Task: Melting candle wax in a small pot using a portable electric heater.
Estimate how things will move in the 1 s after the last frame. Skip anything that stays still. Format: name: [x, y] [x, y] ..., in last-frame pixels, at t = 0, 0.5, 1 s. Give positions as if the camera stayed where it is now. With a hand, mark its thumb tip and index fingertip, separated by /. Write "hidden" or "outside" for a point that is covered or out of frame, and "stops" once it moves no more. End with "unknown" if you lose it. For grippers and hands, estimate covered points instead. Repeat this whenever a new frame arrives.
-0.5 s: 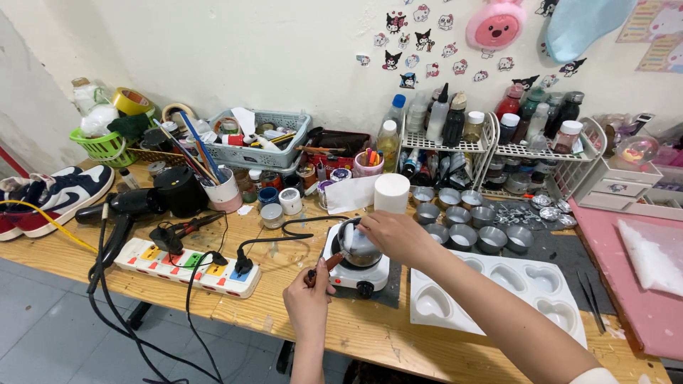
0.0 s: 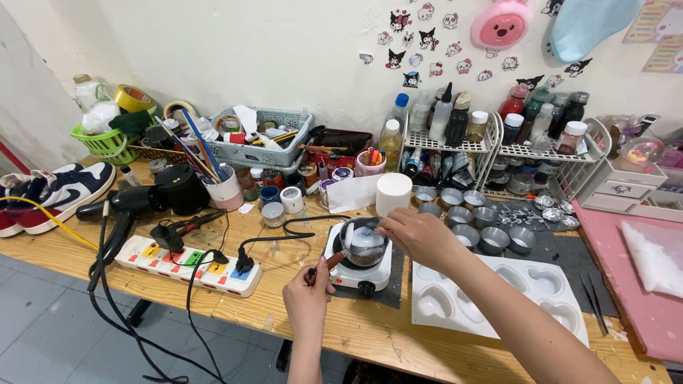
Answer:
thin metal stirring tool: [375, 228] [386, 227] [394, 235]
right hand: [382, 233]/[387, 227] [392, 238]/[393, 231] [399, 261]/[395, 247]

